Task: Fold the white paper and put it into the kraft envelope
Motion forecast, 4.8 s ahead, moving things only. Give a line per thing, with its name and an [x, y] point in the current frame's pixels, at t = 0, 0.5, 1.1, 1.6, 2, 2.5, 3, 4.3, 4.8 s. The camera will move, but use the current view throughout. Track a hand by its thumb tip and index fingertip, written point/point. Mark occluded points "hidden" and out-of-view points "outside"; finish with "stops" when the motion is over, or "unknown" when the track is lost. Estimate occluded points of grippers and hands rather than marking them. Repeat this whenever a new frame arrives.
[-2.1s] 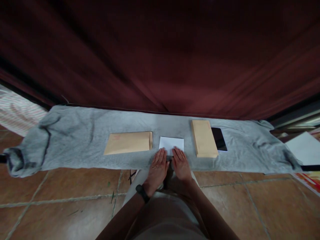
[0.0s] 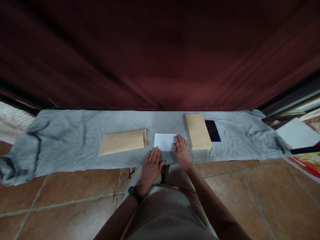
folded white paper: [166, 142] [166, 142] [166, 142] [166, 142] [166, 142] [166, 142] [166, 142] [165, 139] [165, 135]
left hand: [162, 162]/[160, 150] [165, 165]/[164, 153] [167, 165]/[163, 152] [167, 164]/[163, 151] [167, 165]/[164, 151] [163, 163]/[159, 151] [157, 155]/[157, 148] [157, 144]/[156, 145] [159, 140]/[158, 143]
right hand: [175, 145]/[175, 137] [159, 155]/[155, 148] [159, 143]/[157, 137] [167, 159]/[164, 151] [172, 159]/[170, 150] [178, 159]/[175, 150] [176, 157]/[173, 147] [176, 135]/[171, 134] [169, 136]/[164, 131]

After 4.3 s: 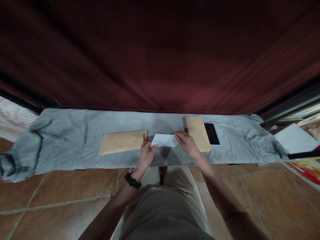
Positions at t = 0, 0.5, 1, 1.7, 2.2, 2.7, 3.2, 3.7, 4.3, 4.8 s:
left hand: [157, 145]/[156, 146] [159, 141]/[158, 144] [157, 146]/[156, 142] [163, 141]/[160, 132] [161, 141]/[160, 132] [162, 141]/[159, 132] [163, 145]/[157, 136] [163, 155]/[158, 144] [169, 153]/[166, 142] [164, 155]/[164, 145]
right hand: [176, 137]/[171, 135] [169, 138]/[164, 133] [165, 143]/[163, 137] [167, 142]/[164, 136] [164, 138]/[163, 133] [169, 139]/[170, 132] [171, 139]/[172, 132] [171, 139]/[172, 131] [171, 139]/[172, 132] [162, 147]/[160, 140]

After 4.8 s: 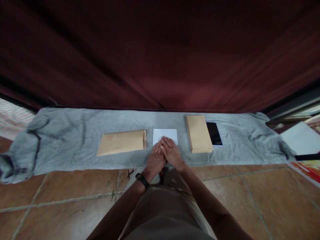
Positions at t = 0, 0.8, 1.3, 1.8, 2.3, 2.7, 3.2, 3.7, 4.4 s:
left hand: [164, 155]/[165, 145] [163, 151]/[159, 142] [164, 140]/[159, 132] [167, 141]/[167, 133] [165, 143]/[163, 134] [158, 140]/[155, 132] [158, 139]/[160, 130] [156, 137]/[160, 134] [162, 157]/[164, 151]
right hand: [162, 147]/[160, 140] [171, 148]/[171, 139] [171, 148]/[171, 140] [172, 145]/[170, 138] [172, 137]/[172, 131] [173, 136]/[174, 129] [173, 135]/[173, 127] [178, 136]/[173, 134] [164, 149]/[159, 146]

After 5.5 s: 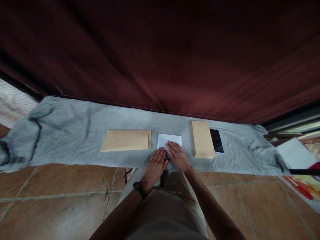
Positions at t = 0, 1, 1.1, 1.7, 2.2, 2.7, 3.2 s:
left hand: [166, 161]/[166, 152] [164, 162]/[162, 151] [165, 161]/[163, 151] [179, 146]/[181, 141] [164, 161]/[166, 151] [162, 164]/[163, 154] [138, 152]/[137, 131]
right hand: [169, 153]/[166, 145] [178, 160]/[176, 151] [178, 159]/[176, 151] [179, 158]/[176, 150] [178, 156]/[175, 149] [163, 148]/[160, 142] [167, 151]/[164, 144]

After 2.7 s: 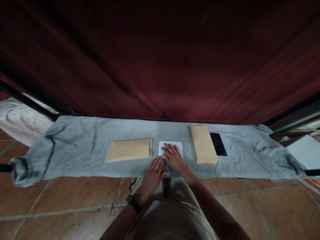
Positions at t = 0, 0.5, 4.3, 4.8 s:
single kraft envelope: [129, 150] [129, 151] [137, 157] [137, 156]
left hand: [164, 173]/[165, 161] [140, 162]/[139, 141] [142, 166]/[152, 150] [145, 168]/[153, 146]

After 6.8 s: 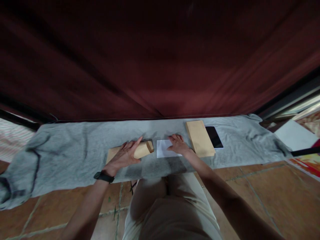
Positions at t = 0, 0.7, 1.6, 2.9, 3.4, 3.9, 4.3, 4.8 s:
left hand: [138, 159]/[142, 138] [139, 162]/[141, 140] [177, 174]/[176, 158] [173, 177]/[170, 165] [172, 176]/[169, 162] [170, 175]/[163, 161] [177, 174]/[174, 161] [175, 174]/[172, 160]
right hand: [168, 149]/[167, 138] [170, 146]/[168, 143] [174, 147]/[173, 147] [164, 162]/[159, 158] [167, 155]/[163, 149] [183, 159]/[178, 149] [186, 161]/[182, 151] [176, 166]/[173, 157]

